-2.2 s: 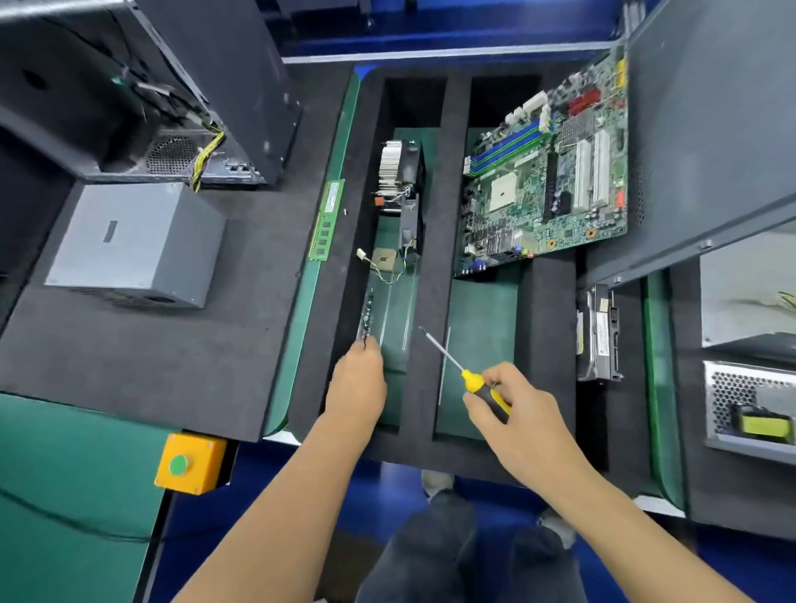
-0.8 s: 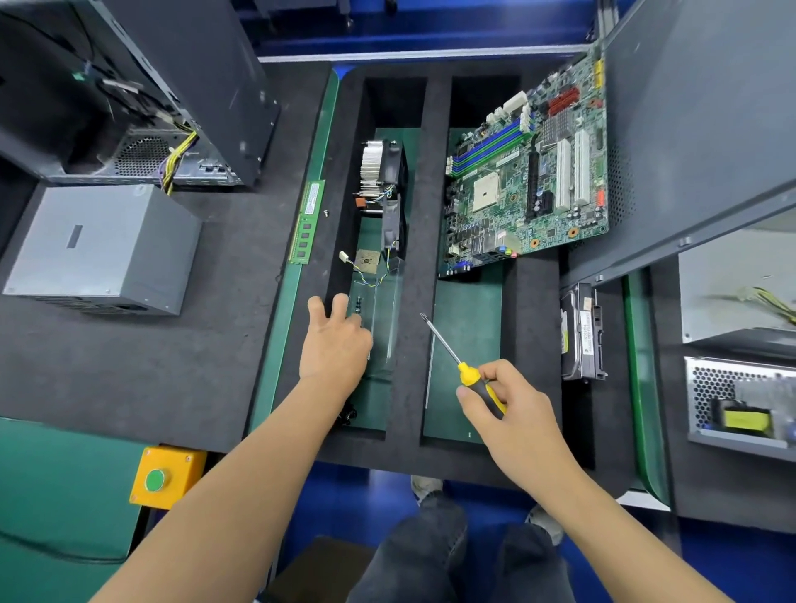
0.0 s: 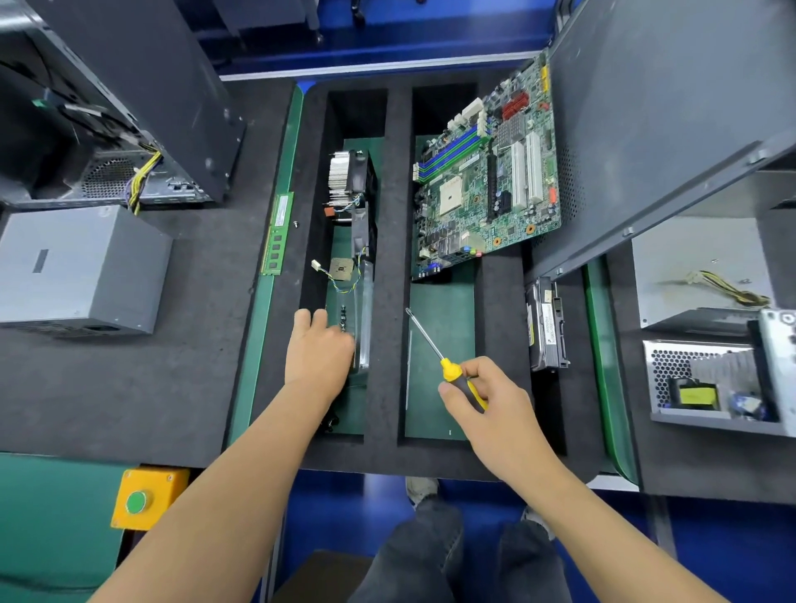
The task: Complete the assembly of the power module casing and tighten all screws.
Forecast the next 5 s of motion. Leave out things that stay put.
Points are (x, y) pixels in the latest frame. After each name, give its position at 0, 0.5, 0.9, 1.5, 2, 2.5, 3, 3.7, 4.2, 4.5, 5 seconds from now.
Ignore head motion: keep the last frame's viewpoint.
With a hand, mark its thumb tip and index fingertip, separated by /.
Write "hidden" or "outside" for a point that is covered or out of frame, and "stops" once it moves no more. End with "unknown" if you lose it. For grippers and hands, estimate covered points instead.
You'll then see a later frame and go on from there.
yellow and black screwdriver: (451, 369) (462, 365) (518, 333) (494, 370) (452, 369) (452, 378) (472, 362) (468, 362) (464, 363) (467, 360) (479, 355)
left hand: (315, 359)/(333, 361) (342, 323)/(345, 321) (406, 301)/(415, 294) (319, 355)/(337, 343) (316, 398)/(325, 394) (320, 393)/(332, 390) (340, 369)/(350, 362) (325, 380)/(330, 370) (341, 363)/(340, 361) (357, 361)/(343, 364) (341, 335)/(343, 334)
right hand: (443, 383)/(452, 391) (448, 377)/(458, 385) (517, 357)/(506, 342) (493, 388)/(488, 377) (454, 385)/(450, 372) (455, 396)/(452, 381) (473, 379)/(468, 368) (468, 377)/(461, 369) (466, 379)/(459, 369) (467, 376)/(462, 370) (477, 372)/(473, 365)

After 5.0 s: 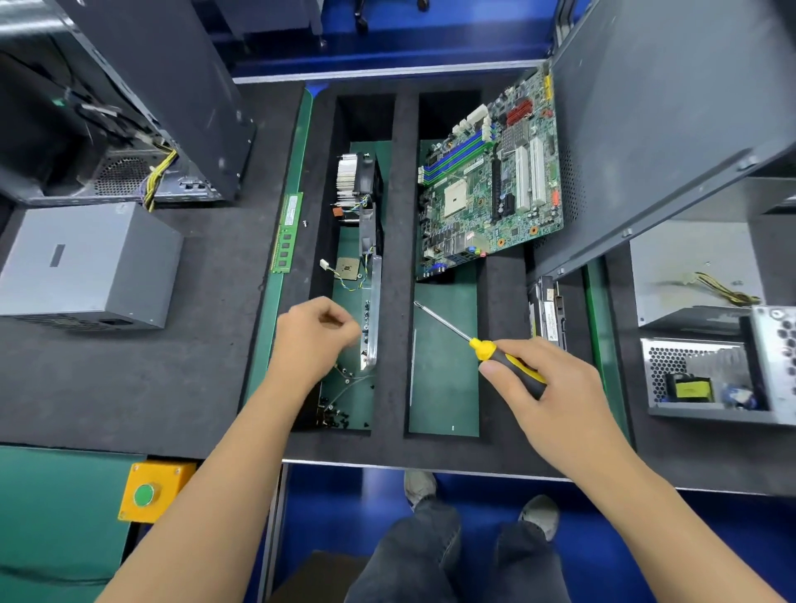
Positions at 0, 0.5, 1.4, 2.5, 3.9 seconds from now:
yellow and black screwdriver: (485, 349) (701, 339) outside outside outside
open power supply with circuit board and cables: (724, 370) (724, 370) (724, 370) (724, 370) outside
small screw: hidden (530, 298) (782, 336) outside hidden
left hand: (349, 332)/(351, 331) (515, 302)/(532, 289) (781, 330)/(777, 317) outside (781, 407)/(784, 400)
right hand: (484, 366)/(479, 359) (718, 365)/(709, 342) outside outside outside

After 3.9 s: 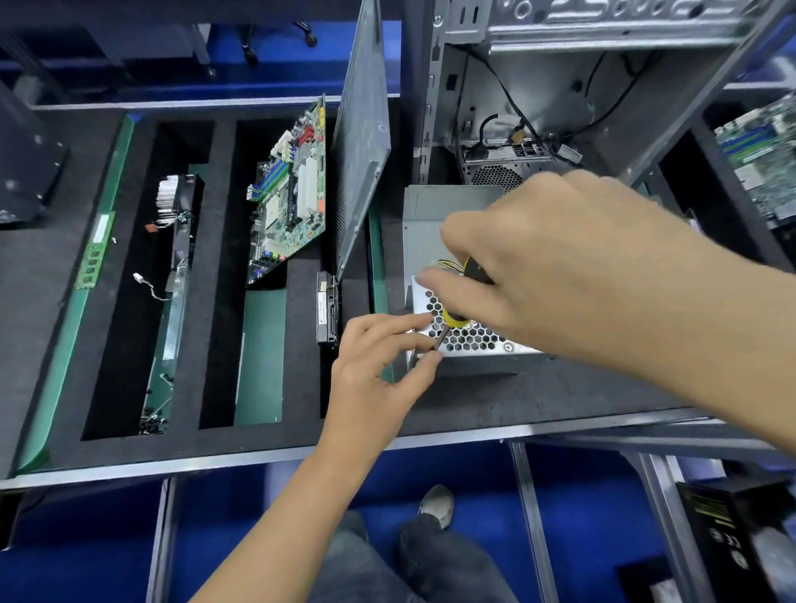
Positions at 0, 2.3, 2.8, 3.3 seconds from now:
left hand: (430, 349)/(430, 343) (426, 348)/(427, 326) stops

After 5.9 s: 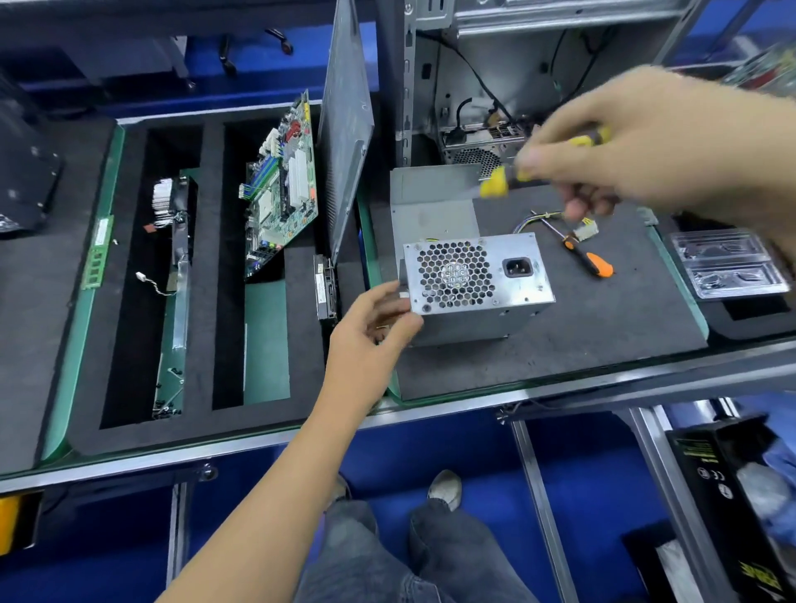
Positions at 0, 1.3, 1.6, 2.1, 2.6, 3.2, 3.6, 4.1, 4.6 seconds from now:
yellow and black screwdriver: (516, 177) (542, 329) (593, 274) (560, 262) stops
open power supply with circuit board and cables: (476, 288) (449, 314) (455, 311) (460, 307) (456, 312) (455, 312) stops
left hand: (422, 316)/(404, 283) (416, 380)/(413, 346) (401, 342)/(398, 305) (435, 242)/(440, 239) (431, 248)/(428, 252) stops
right hand: (505, 164)/(509, 187) (505, 367)/(497, 334) (580, 303)/(581, 323) (510, 214)/(502, 224) (527, 231)/(526, 240) (419, 227)/(463, 210) (481, 221)/(479, 217) (451, 239)/(464, 225) (444, 248)/(454, 234)

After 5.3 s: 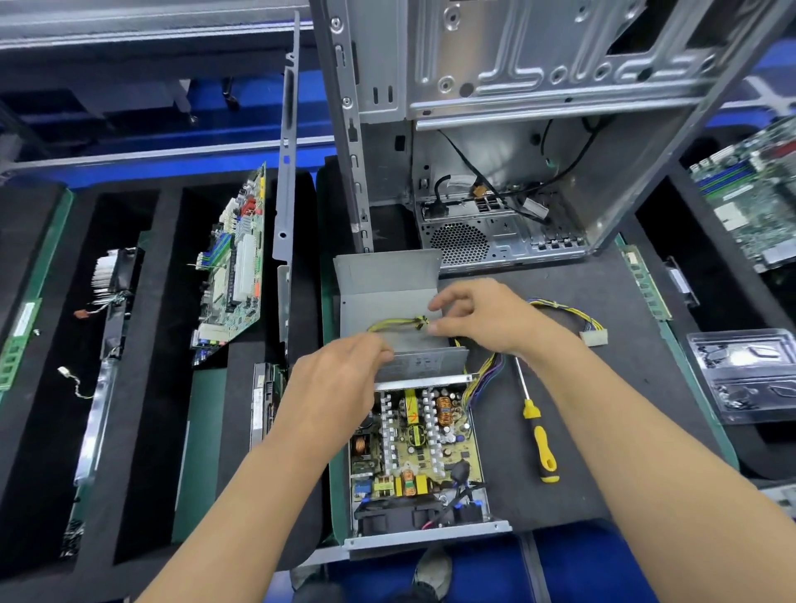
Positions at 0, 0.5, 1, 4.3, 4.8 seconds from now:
gray metal power supply cover: (396, 311) (439, 262) (414, 302) hidden hidden
left hand: (378, 355)/(378, 358) (358, 232)/(376, 249) (311, 300)/(359, 312) unknown
right hand: (423, 329)/(431, 314) (517, 332)/(526, 317) (511, 307)/(516, 310) (524, 357)/(516, 367) unknown

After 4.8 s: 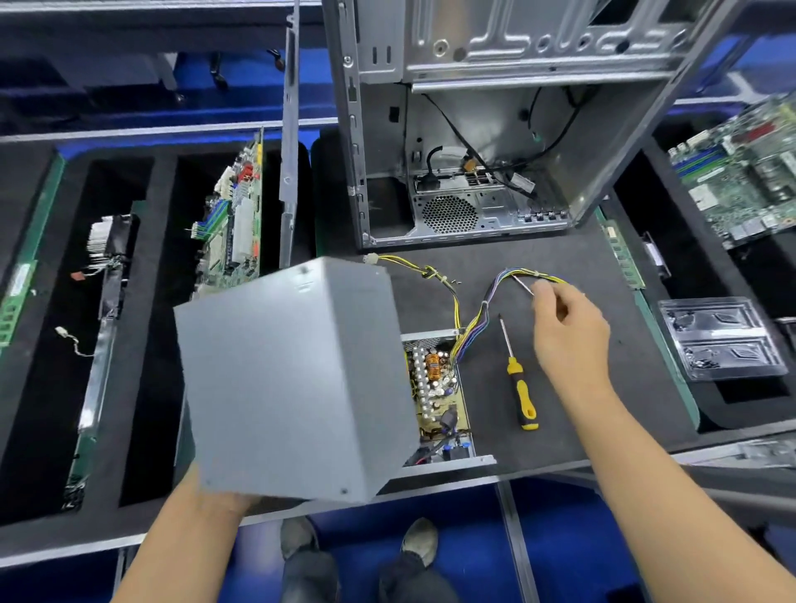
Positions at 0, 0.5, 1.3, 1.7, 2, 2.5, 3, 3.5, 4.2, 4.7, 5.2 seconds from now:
gray metal power supply cover: hidden (386, 369) (328, 345) (339, 367) (352, 382) (367, 368) (381, 378) (370, 383) (357, 372) stops

